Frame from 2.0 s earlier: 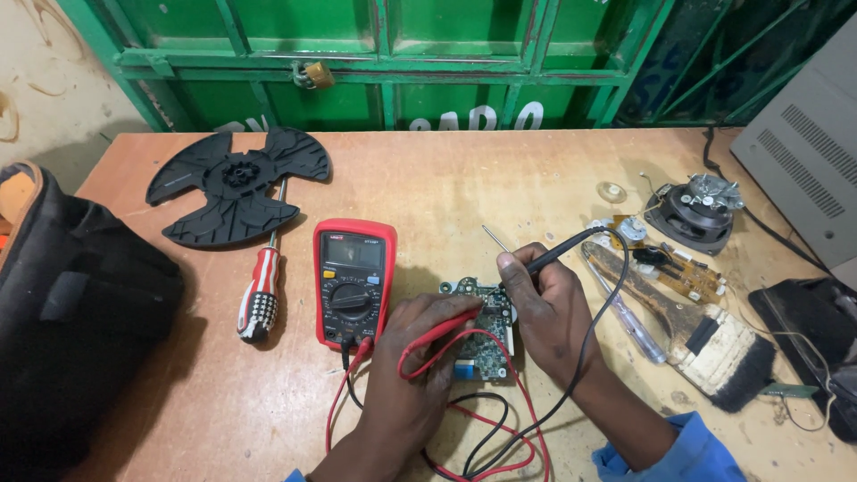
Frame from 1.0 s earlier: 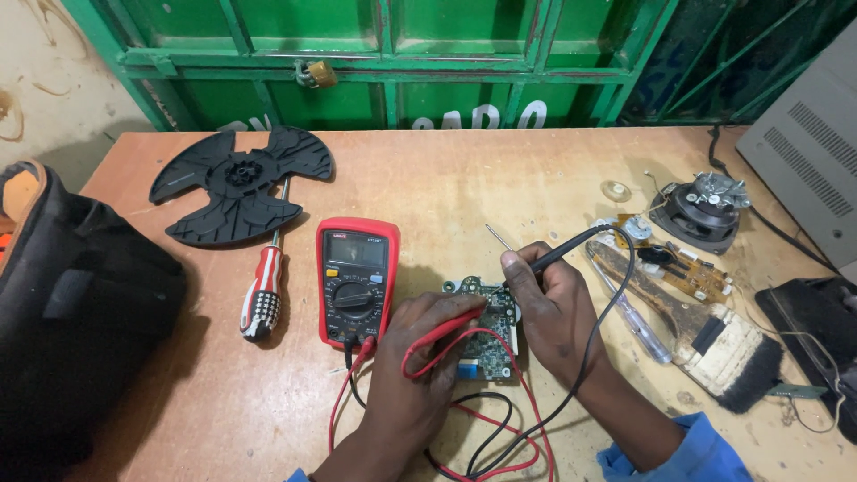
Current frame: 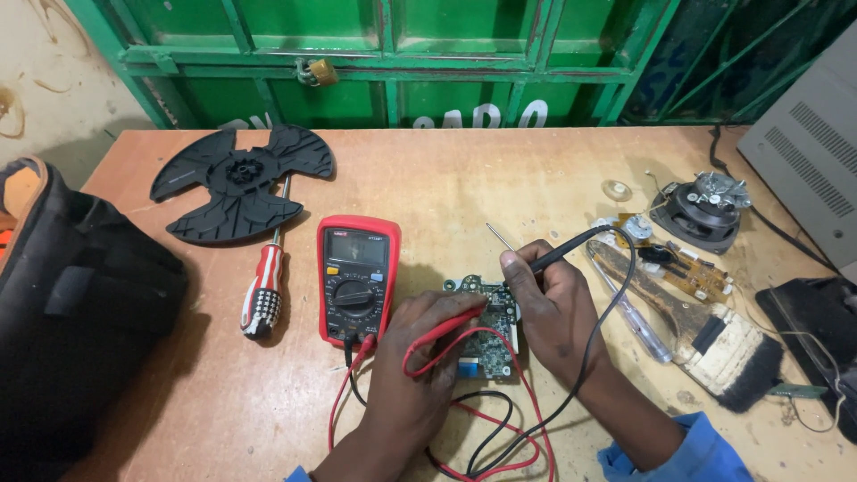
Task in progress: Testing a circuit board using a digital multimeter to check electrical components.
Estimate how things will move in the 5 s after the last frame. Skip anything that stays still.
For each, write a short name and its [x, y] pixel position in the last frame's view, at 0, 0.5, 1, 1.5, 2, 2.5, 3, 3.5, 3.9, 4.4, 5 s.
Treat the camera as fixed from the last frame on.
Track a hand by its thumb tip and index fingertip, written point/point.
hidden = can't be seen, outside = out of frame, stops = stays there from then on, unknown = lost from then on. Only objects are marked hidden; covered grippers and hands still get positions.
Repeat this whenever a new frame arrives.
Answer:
red multimeter probe: [450, 323] [440, 318] [443, 318] [444, 317] [428, 313] [427, 314] [427, 316] [426, 318] [426, 317] [427, 317] [430, 311]
black multimeter probe: [553, 256] [549, 259] [543, 259] [540, 258] [537, 258] [537, 260] [536, 261] [532, 259] [536, 258] stops
left hand: [456, 346]/[483, 297] [468, 317]/[476, 292] stops
right hand: [507, 254]/[512, 286] [503, 258]/[509, 288] [496, 264]/[505, 291] [496, 264]/[501, 287] [491, 266]/[499, 291] [490, 267]/[497, 294] [485, 272]/[497, 293] [485, 272]/[494, 288] [490, 266]/[497, 291] stops

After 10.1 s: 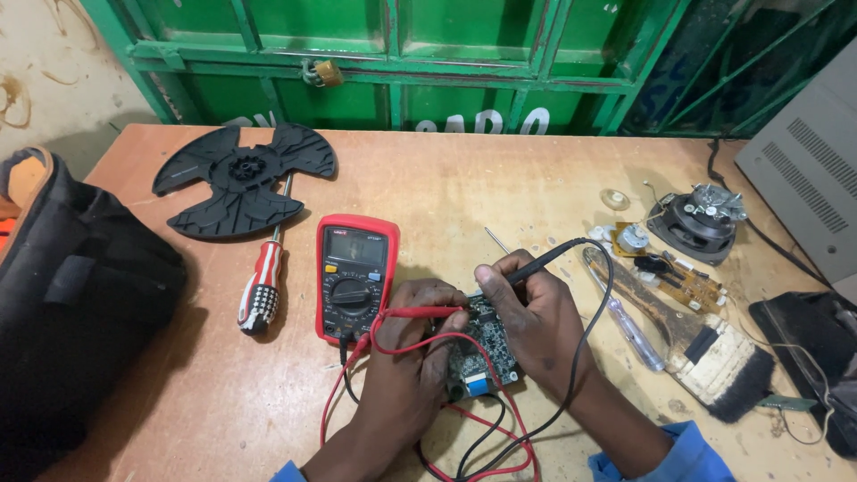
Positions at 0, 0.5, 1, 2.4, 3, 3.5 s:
red multimeter probe: [424, 312] [425, 312] [424, 312] [426, 314] [424, 314] [466, 366]
black multimeter probe: [532, 265] [532, 265] [531, 265] [532, 266] [531, 266] [513, 290]
left hand: [461, 315]/[464, 298] [460, 316]/[463, 300] [460, 314]/[463, 298] [459, 313]/[465, 298] [459, 315]/[465, 298] [459, 343]/[473, 300]
right hand: [483, 271]/[492, 297] [483, 270]/[492, 297] [482, 270]/[492, 296] [483, 270]/[494, 298] [483, 270]/[492, 296] [485, 283]/[478, 261]

